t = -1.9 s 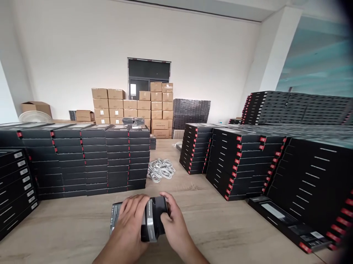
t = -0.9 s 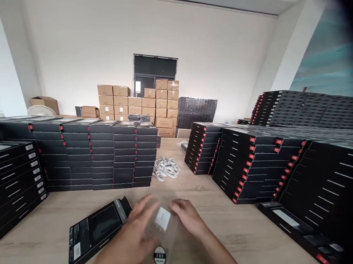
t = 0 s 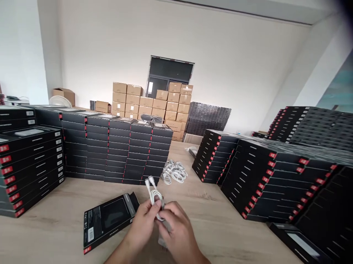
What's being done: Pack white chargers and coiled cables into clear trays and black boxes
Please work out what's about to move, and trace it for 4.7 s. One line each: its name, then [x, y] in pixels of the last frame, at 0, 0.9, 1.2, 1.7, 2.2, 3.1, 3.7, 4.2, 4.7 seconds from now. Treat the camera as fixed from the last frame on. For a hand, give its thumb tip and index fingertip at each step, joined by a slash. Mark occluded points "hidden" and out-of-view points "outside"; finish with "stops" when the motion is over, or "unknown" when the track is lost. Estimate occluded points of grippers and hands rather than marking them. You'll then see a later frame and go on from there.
coiled white cable: [156, 199] [170, 209] [168, 208] [161, 210] [173, 205] [177, 216] [174, 217] [170, 210] [173, 211]
left hand: [161, 199]/[164, 203] [173, 217]/[173, 220] [169, 213]/[168, 219] [163, 210]/[159, 211] [171, 218]/[166, 212] [170, 216]/[174, 225] [165, 223]/[168, 230] [162, 211]/[163, 225] [166, 210]/[170, 226]
right hand: [162, 213]/[159, 214] [187, 195]/[180, 197] [185, 196]/[180, 198] [171, 207]/[167, 209] [185, 195]/[181, 201] [190, 194]/[185, 203] [183, 198]/[178, 207] [189, 195]/[183, 200] [193, 193]/[187, 198]

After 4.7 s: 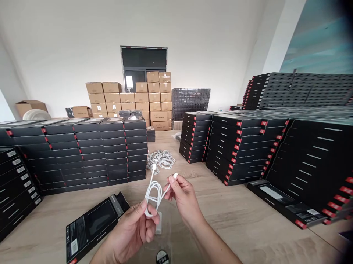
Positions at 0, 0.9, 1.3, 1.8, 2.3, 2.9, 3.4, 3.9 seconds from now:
left hand: [147, 199]/[153, 212] [152, 199]/[155, 206] [145, 194]/[149, 202] [145, 192]/[147, 200] [152, 201]/[155, 202] [153, 204]/[155, 205] [150, 197]/[151, 211] [148, 204]/[149, 201]
right hand: [170, 176]/[166, 182] [164, 180]/[164, 187] [158, 205]/[153, 209] [158, 190]/[152, 184] [166, 181]/[162, 185] [180, 172]/[180, 176] [164, 192]/[150, 184] [155, 192]/[152, 198]

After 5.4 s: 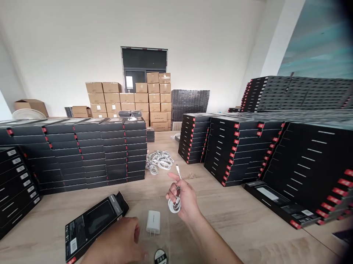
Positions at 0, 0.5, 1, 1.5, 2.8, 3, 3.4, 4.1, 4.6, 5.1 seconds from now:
clear tray with white charger: [156, 235] [157, 207] [148, 191] [139, 187] [136, 194] [137, 196] [139, 196] [140, 200] [142, 202] [144, 204]
coiled white cable: [175, 202] [177, 198] [159, 202] [147, 201] [144, 208] [145, 209] [147, 211] [149, 214] [151, 217] [150, 219]
right hand: [175, 183]/[171, 175] [177, 182]/[175, 172] [165, 184]/[158, 174] [155, 195]/[151, 175] [154, 191]/[152, 185] [154, 187]/[156, 185] [154, 188]/[154, 182] [153, 190]/[153, 178] [154, 190]/[152, 181] [156, 193]/[149, 188]

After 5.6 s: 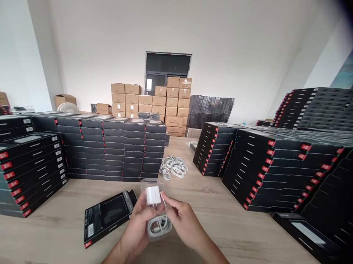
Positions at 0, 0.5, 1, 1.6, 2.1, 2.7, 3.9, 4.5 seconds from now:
black charger box: [109, 216] [109, 216] [109, 216] [109, 216] [109, 216] [111, 215] [139, 208] [165, 217]
clear tray with white charger: [156, 208] [149, 205] [150, 204] [146, 199] [151, 204] [165, 197] [164, 196] [171, 195]
coiled white cable: [159, 224] [151, 222] [153, 220] [148, 215] [150, 222] [157, 203] [154, 205] [175, 206]
left hand: [159, 208]/[157, 191] [150, 207]/[150, 188] [153, 208]/[151, 189] [143, 203]/[148, 180] [147, 208]/[153, 193] [126, 217]/[130, 189] [143, 221]/[154, 183] [167, 222]/[152, 182]
right hand: [168, 207]/[161, 192] [162, 210]/[156, 188] [161, 203]/[156, 188] [160, 208]/[156, 191] [163, 213]/[161, 191] [184, 188]/[182, 182] [184, 193]/[177, 185] [187, 187]/[179, 181]

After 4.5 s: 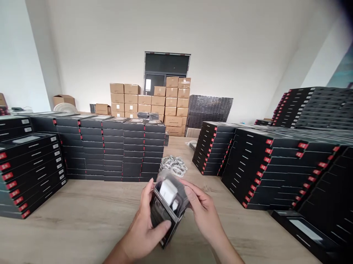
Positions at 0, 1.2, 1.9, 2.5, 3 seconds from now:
black charger box: [164, 216] [159, 213] [160, 220] [164, 224] [156, 213]
clear tray with white charger: [171, 194] [159, 214] [159, 218] [160, 227] hidden
coiled white cable: [175, 205] hidden [168, 219] hidden hidden
left hand: [167, 221]/[152, 182] [146, 197]/[153, 196] [150, 199]/[157, 197] [153, 207]/[157, 204] [144, 195]/[145, 189]
right hand: [187, 186]/[179, 180] [172, 201]/[166, 199] [172, 205]/[161, 198] [170, 222]/[161, 217] [159, 247]/[154, 205]

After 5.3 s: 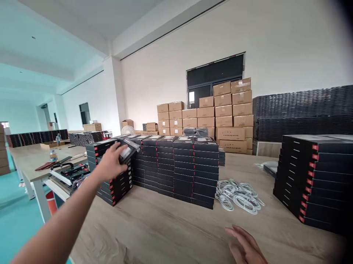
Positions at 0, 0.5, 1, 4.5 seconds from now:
black charger box: [127, 152] [115, 147] [120, 147] hidden
left hand: [127, 167]/[129, 148] [117, 154]/[119, 150] [129, 159]/[133, 148] [197, 218]/[190, 201]

